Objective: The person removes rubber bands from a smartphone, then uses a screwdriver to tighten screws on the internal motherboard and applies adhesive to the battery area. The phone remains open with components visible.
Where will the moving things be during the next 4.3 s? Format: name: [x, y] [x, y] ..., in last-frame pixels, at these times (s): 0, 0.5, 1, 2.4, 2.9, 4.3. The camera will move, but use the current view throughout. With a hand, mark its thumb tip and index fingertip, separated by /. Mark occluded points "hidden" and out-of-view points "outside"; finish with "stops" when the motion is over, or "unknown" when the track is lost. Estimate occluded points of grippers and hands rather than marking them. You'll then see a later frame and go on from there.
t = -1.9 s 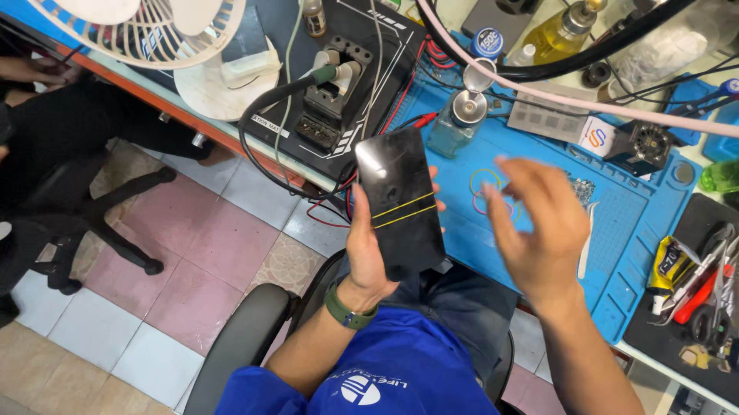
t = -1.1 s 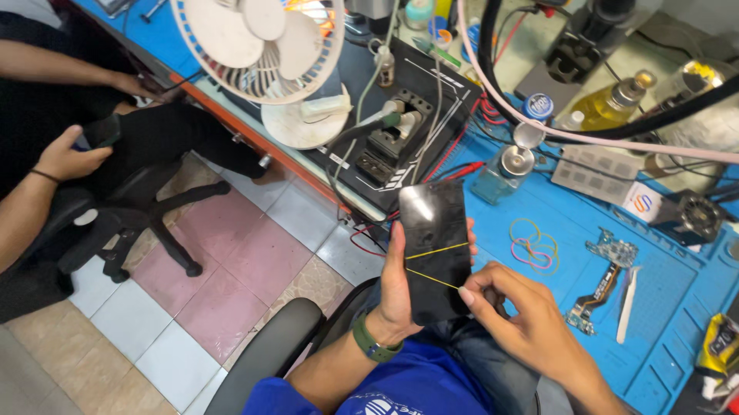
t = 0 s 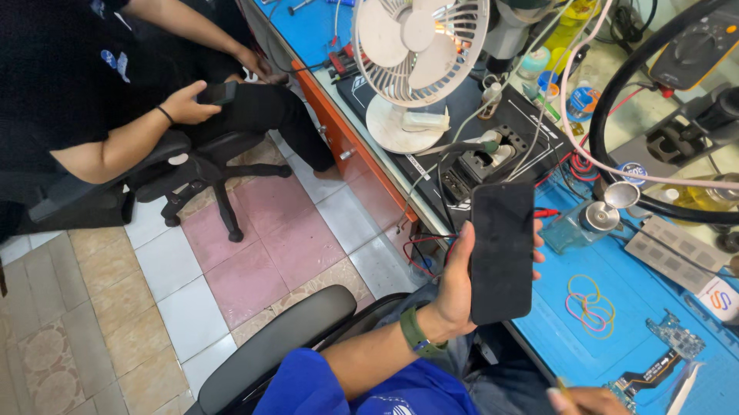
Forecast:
black smartphone with open back: [502, 252] [518, 283] [544, 303] [536, 314] [535, 356] [564, 370]
yellow rubber band: [562, 390] [666, 307] hidden hidden hidden hidden
blue motherboard with flex cable: [663, 359] [663, 359] [663, 359] [663, 359] [663, 359] [573, 392]
left hand: [462, 221]/[533, 220] [487, 248]/[548, 265] [513, 258]/[580, 287] [565, 366]/[546, 273] [545, 347]/[571, 346] [540, 314]/[565, 334]
right hand: [547, 382]/[556, 385] [661, 312]/[670, 311] [590, 365]/[590, 349] [531, 387]/[552, 380] [686, 359]/[715, 349] [642, 398]/[660, 400]

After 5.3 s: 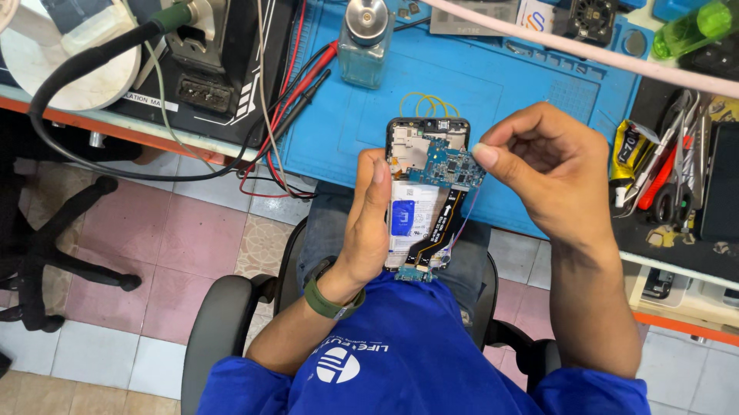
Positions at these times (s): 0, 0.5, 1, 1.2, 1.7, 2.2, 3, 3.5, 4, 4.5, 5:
black smartphone with open back: [424, 196] [416, 195] [421, 198] [425, 199] [425, 203] [428, 205] [453, 220] [458, 256] [442, 234] [436, 233] [428, 229]
blue motherboard with flex cable: [447, 198] [450, 206] [435, 186] [435, 189] [434, 190] [435, 194] [462, 209] [473, 244] [452, 224] [445, 223] [438, 218]
left hand: [376, 166]/[407, 164] [369, 167]/[401, 161] [383, 175]/[405, 164] [388, 174]/[408, 165] [389, 179]/[409, 168] [413, 193]/[411, 169] [424, 257]/[435, 168] [384, 214]/[374, 139] [439, 205]/[428, 189] [445, 209]/[424, 185] [436, 204]/[415, 183]
right hand: [483, 157]/[495, 145] [488, 167]/[502, 156] [469, 135]/[480, 125] [459, 142]/[473, 133] [452, 147]/[458, 132] [465, 155]/[465, 145] [500, 167]/[503, 156] [522, 200]/[524, 189] [503, 199]/[489, 182] [492, 203]/[478, 185] [480, 225]/[475, 218]

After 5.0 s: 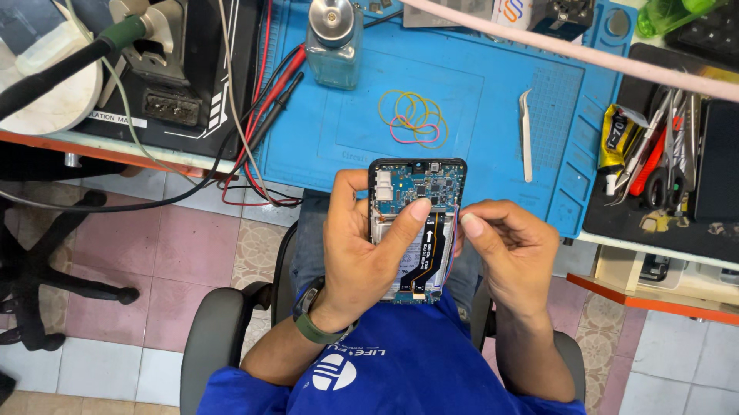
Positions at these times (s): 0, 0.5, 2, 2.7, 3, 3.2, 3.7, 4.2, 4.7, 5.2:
black smartphone with open back: [415, 231] [414, 230] [405, 227] [381, 207] [366, 197] [367, 193] [428, 154] [448, 142] [445, 143] [446, 156]
blue motherboard with flex cable: [424, 219] [423, 218] [414, 215] [389, 193] [376, 183] [377, 178] [441, 132] [461, 122] [458, 122] [457, 134]
left hand: [419, 206]/[396, 186] [421, 206]/[396, 183] [412, 204]/[383, 186] [383, 181]/[350, 167] [367, 167]/[335, 156] [367, 162]/[336, 151] [424, 215]/[389, 127] [434, 240]/[398, 146] [435, 243]/[396, 149] [441, 255]/[399, 154]
right hand: [469, 222]/[462, 215] [468, 219]/[464, 214] [452, 220]/[455, 207] [435, 243]/[432, 222] [427, 250]/[426, 222] [430, 249]/[425, 223] [465, 227]/[463, 200] [472, 234]/[476, 195] [469, 235]/[472, 197] [467, 256]/[478, 241]

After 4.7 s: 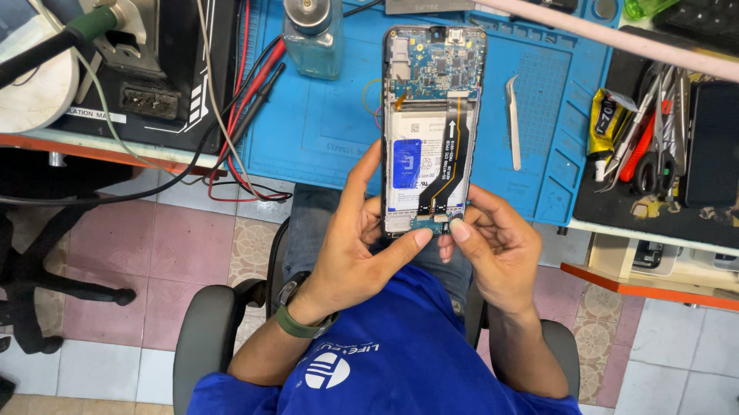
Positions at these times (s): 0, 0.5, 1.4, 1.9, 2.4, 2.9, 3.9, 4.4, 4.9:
black smartphone with open back: [431, 133] [430, 144] [419, 149] [454, 171] [452, 124] stops
blue motherboard with flex cable: [443, 111] [441, 122] [431, 127] [464, 157] [463, 107] stops
yellow glue tube: [607, 124] [607, 124] [607, 124] [607, 124] [596, 148] [631, 216] [470, 270] [485, 191] [486, 221]
small white glue cap: [600, 171] [600, 171] [600, 171] [600, 171] [581, 192] [559, 217] hidden hidden hidden
left hand: [423, 234]/[382, 140] [429, 246]/[385, 145] [419, 240]/[376, 147] [444, 237]/[420, 164] [438, 194]/[415, 117] [463, 204]/[431, 139] [428, 217]/[410, 243] [436, 134]/[414, 160] [430, 172]/[417, 185]
right hand: [459, 226]/[461, 187] [456, 247]/[466, 231] [460, 235]/[467, 216] [627, 129]/[659, 104] [579, 139]/[607, 112] [638, 220]/[674, 211] [474, 274]/[449, 241] [479, 182]/[463, 154] [473, 210]/[467, 181]

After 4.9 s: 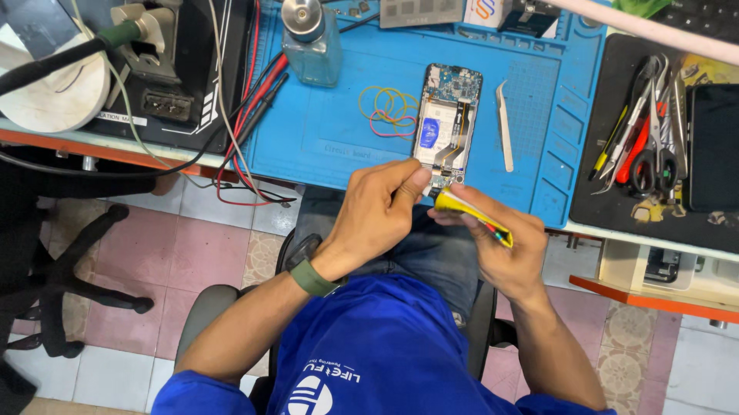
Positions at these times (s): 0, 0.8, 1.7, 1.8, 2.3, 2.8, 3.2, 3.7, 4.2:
yellow glue tube: [471, 216] [683, 182] [536, 174] [535, 182] [529, 200] [502, 202] [493, 197] stops
left hand: [422, 173]/[411, 186] [343, 183]/[339, 160] [458, 356]/[470, 328] [448, 379]/[476, 367] [478, 361]/[485, 338] [406, 229]/[405, 219] [454, 247]/[457, 219] [452, 240]/[455, 212] [450, 239]/[455, 212]
right hand: [466, 211]/[460, 183] [663, 180]/[656, 162] [529, 166]/[517, 149] [527, 179]/[515, 157] [519, 204]/[520, 184] [493, 209]/[497, 190] [485, 206]/[489, 186] stops

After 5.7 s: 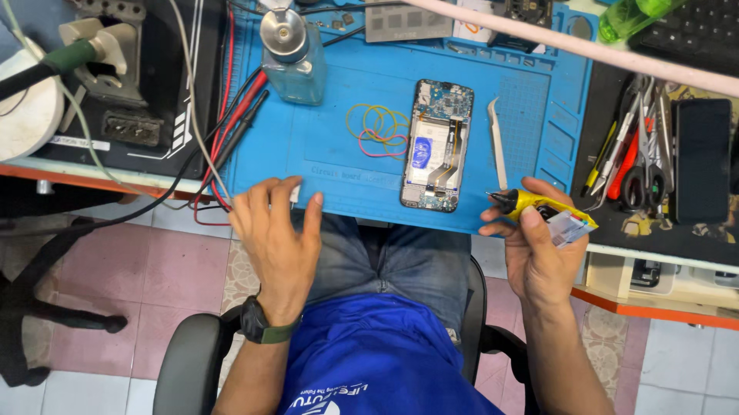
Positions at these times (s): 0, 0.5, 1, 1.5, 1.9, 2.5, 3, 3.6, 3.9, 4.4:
yellow glue tube: [548, 214] [477, 284] [482, 294] [492, 297] [494, 243] [543, 227] [638, 141] [603, 106] [603, 106] hidden
small white glue cap: [296, 193] [384, 205] [412, 224] [408, 226] [431, 214] [470, 207] [574, 132] hidden hidden hidden
left hand: [318, 200]/[300, 184] [375, 195]/[378, 179] [395, 213]/[404, 193] [400, 214]/[406, 197] [434, 207]/[432, 194] [467, 219]/[469, 180] [431, 167]/[411, 126] [315, 145]/[332, 106] [337, 146]/[355, 126] [337, 147]/[362, 134]
right hand: [530, 215]/[528, 184] [447, 262]/[471, 237] [453, 278]/[486, 246] [455, 273]/[482, 238] [455, 231]/[471, 198] [504, 220]/[516, 191] [604, 130]/[642, 111] [512, 135]/[516, 111] [515, 137]/[519, 119] [538, 106]/[545, 101]

